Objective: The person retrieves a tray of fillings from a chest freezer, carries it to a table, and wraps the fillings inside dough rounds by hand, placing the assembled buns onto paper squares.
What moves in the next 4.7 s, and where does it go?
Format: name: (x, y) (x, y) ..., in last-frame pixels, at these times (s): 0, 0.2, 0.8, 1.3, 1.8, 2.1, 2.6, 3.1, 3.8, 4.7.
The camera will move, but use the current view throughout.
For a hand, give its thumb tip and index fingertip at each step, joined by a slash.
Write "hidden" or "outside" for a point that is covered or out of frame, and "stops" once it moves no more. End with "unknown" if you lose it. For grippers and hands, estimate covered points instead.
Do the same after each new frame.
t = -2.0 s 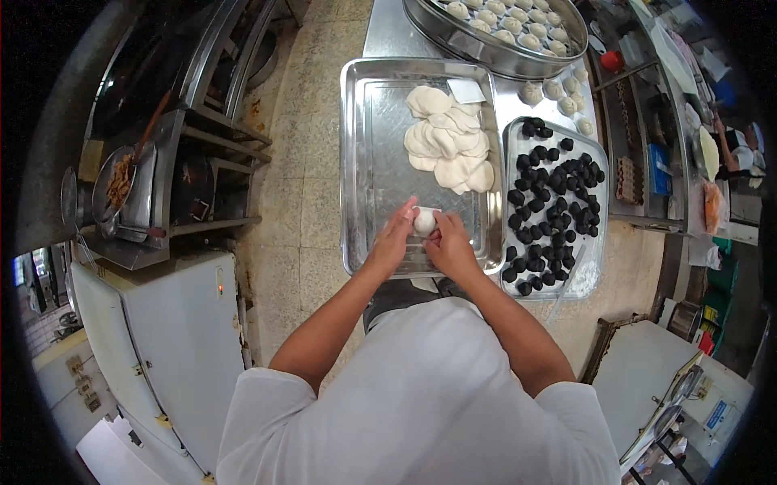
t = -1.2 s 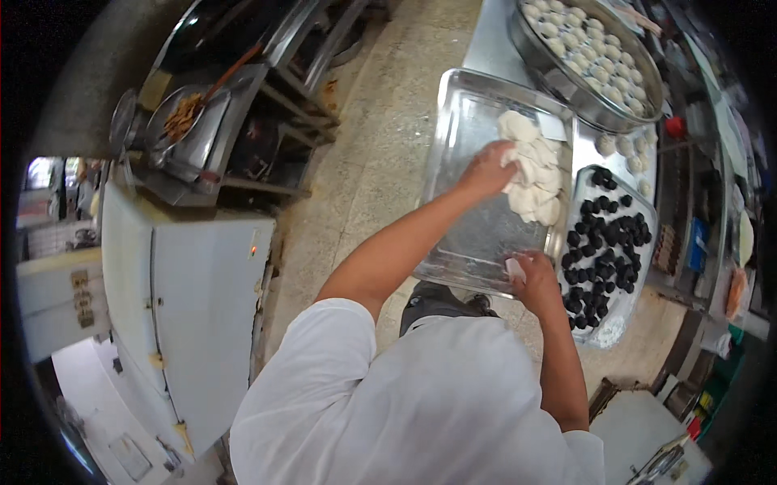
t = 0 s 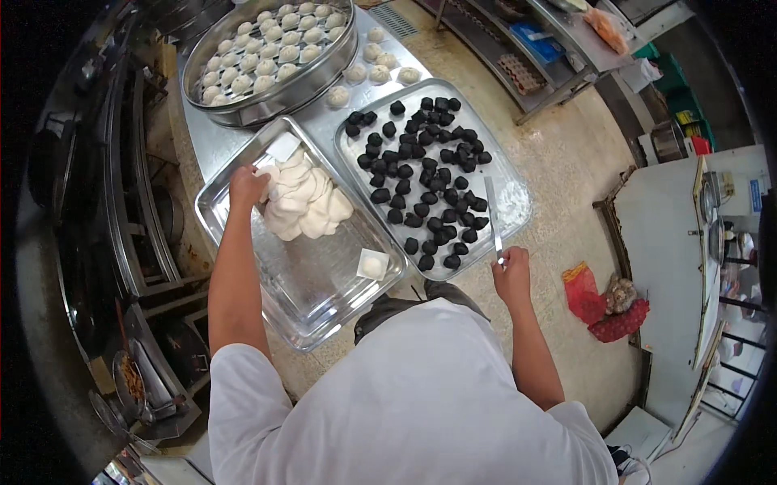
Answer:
flat metal spatula: (494, 221) (494, 219) (490, 214) (490, 213) (487, 215) (502, 213) (468, 219) (460, 204) (449, 211) (489, 217)
white dough round: (266, 177) (268, 173) (269, 217) (346, 211) (398, 191) (388, 180) (429, 161) (418, 176) (401, 187) (398, 233)
black filling ball: hidden hidden hidden hidden hidden hidden hidden (424, 178) (404, 191) (398, 233)
left hand: (266, 175)/(255, 167) (268, 175)/(258, 172) (264, 212)/(261, 204) (336, 204)/(336, 194) (394, 182)/(401, 178) (390, 179)/(389, 170) (428, 172)/(430, 153) (417, 171)/(424, 165) (398, 177)/(404, 172) (405, 226)/(404, 215)
right hand: (495, 263)/(506, 257) (496, 259)/(506, 251) (491, 249)/(495, 241) (487, 233)/(492, 224) (487, 250)/(493, 235) (513, 246)/(515, 232) (486, 242)/(486, 229) (490, 237)/(489, 222) (487, 245)/(483, 232) (452, 247)/(456, 248)

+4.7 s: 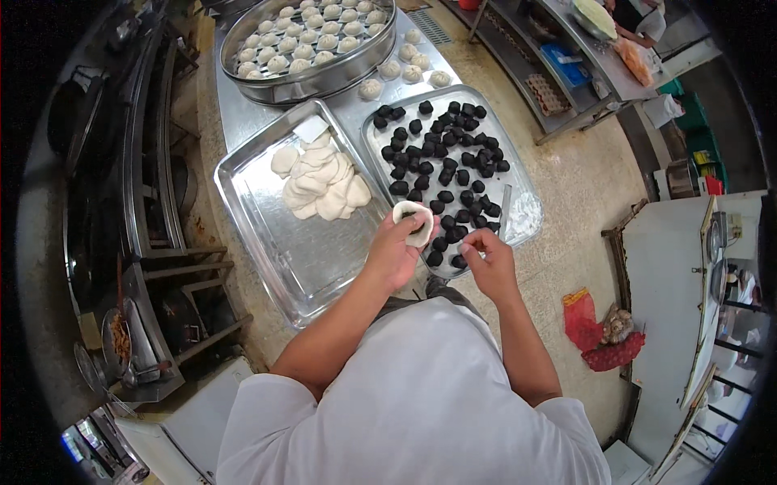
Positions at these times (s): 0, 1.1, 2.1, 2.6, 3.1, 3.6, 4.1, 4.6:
white dough round: (413, 223) (421, 241) (415, 239) (414, 241) (415, 250) (411, 253) stops
black filling ball: (413, 223) (420, 242) (417, 241) (413, 241) (412, 247) (412, 248) (412, 247) hidden
left hand: (420, 217)/(421, 207) (426, 253)/(432, 227) (418, 244)/(422, 227) (419, 248)/(420, 228) (419, 253)/(431, 237) (415, 233)/(427, 241) (396, 209)/(419, 237) (400, 214)/(416, 234)
right hand: (462, 245)/(466, 247) (444, 238)/(447, 241) (434, 243)/(440, 244) (433, 241)/(437, 238) (429, 241)/(433, 239) (427, 244)/(429, 238) (418, 245)/(422, 240) (420, 242)/(424, 239)

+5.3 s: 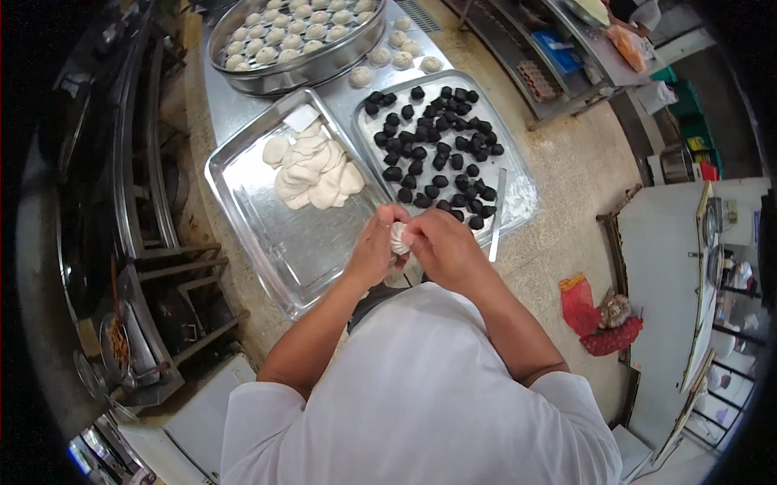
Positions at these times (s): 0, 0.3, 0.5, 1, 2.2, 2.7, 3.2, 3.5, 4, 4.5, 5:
white dough round: (399, 238) (484, 218) (520, 210) (420, 209) (512, 195) (539, 172) (539, 163) (544, 165) (515, 156) (115, 214) (210, 285)
white paper square: hidden hidden hidden hidden hidden (300, 123) (302, 121) (296, 122) (295, 107) (344, 204) (296, 250)
left hand: (382, 207)/(409, 227) (385, 206)/(416, 226) (400, 204)/(427, 226) (403, 196)/(429, 218) (297, 113)/(289, 116) (296, 122)/(283, 124) (294, 122)/(280, 118) (281, 125)/(272, 119) (288, 113)/(282, 100) (348, 208)/(336, 189) (322, 247)/(312, 233)
right hand: (410, 239)/(416, 231) (421, 243)/(423, 233) (431, 240)/(434, 233) (429, 236)/(432, 227) (522, 224)/(517, 204) (526, 202)/(532, 190) (534, 184)/(533, 177) (548, 191)/(536, 181) (518, 187)/(518, 172) (377, 218)/(371, 190) (341, 251)/(323, 234)

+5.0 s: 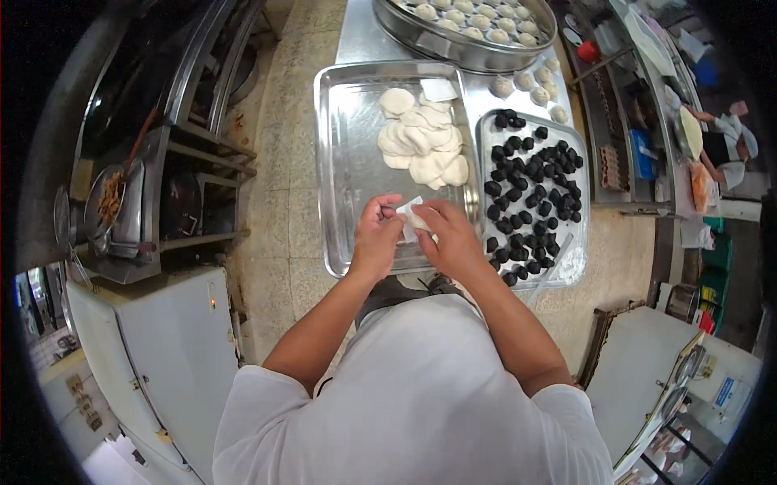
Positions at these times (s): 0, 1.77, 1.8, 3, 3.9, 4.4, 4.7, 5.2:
white dough round: (419, 218) (398, 211) (396, 211) (410, 232) stops
white paper square: (410, 212) (394, 208) (393, 209) (410, 231) stops
white dough round: hidden hidden hidden (441, 125) (410, 128) (442, 192) (473, 212) (480, 220)
left hand: (403, 217)/(398, 198) (358, 189)/(370, 199) (357, 189)/(368, 199) (410, 203)/(398, 189) (351, 134)/(380, 133) (443, 180)/(442, 175) (476, 193)/(479, 197) (485, 202)/(488, 207)
right hand: (423, 231)/(418, 207) (400, 227)/(397, 201) (399, 226)/(395, 200) (439, 117)/(450, 118) (419, 131)/(414, 122) (536, 279)/(547, 274) (525, 287)/(537, 286) (539, 272)/(551, 265)

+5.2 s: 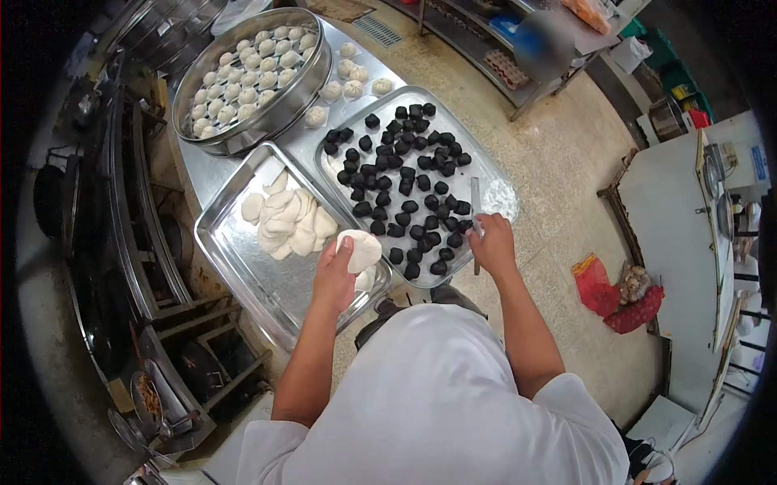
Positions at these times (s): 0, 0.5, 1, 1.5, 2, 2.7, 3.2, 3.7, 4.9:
white dough round: (358, 251) (371, 257) (386, 251) (387, 251) (359, 256) (357, 263) (356, 266) (358, 273) (356, 276)
black filling ball: (465, 226) (468, 227) (471, 227) (386, 250) (358, 257) (355, 267) (353, 270) stops
left hand: (347, 237)/(360, 233) (361, 245)/(374, 242) (376, 239)/(388, 235) (385, 245)/(392, 235) (356, 249)/(362, 238) (364, 274)/(361, 246) (366, 273)/(366, 249) (370, 285)/(364, 243) (360, 275)/(365, 259)
right hand: (471, 235)/(478, 219) (468, 234)/(474, 219) (471, 231)/(479, 218) (407, 264)/(397, 235) (403, 270)/(410, 270) (375, 265)/(378, 264) (373, 261)/(379, 258) (374, 265)/(379, 264) (371, 269)/(372, 265)

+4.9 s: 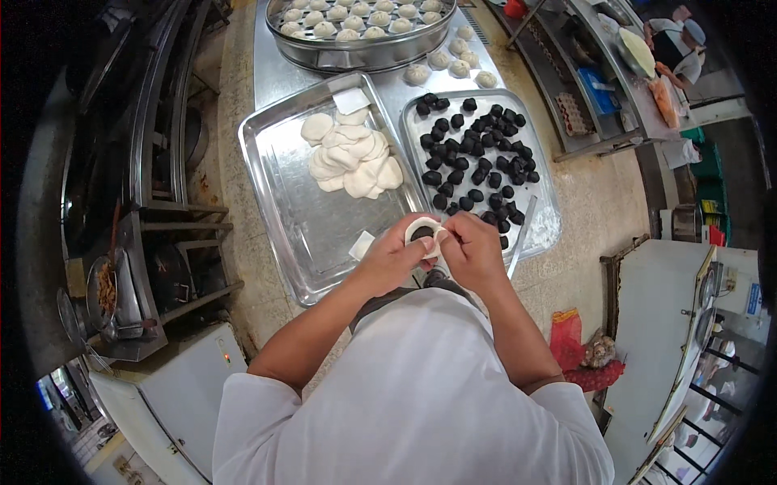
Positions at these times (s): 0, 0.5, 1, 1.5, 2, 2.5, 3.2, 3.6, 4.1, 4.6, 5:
left hand: (431, 238)/(437, 225) (430, 240)/(438, 230) (427, 239)/(437, 224) (417, 198)/(436, 226) (409, 197)/(429, 231) (411, 203)/(427, 223) (414, 206)/(426, 223) (402, 209)/(429, 230) (401, 203)/(432, 227) (407, 196)/(435, 224) (402, 196)/(429, 220)
right hand: (443, 236)/(446, 232) (447, 232)/(449, 227) (440, 232)/(442, 226) (437, 231)/(441, 227) (434, 233)/(436, 228) (436, 234)/(440, 230) (435, 230)/(440, 226) (429, 245)/(433, 237) (428, 259)/(431, 239) (432, 246)/(434, 237) (428, 250)/(424, 232)

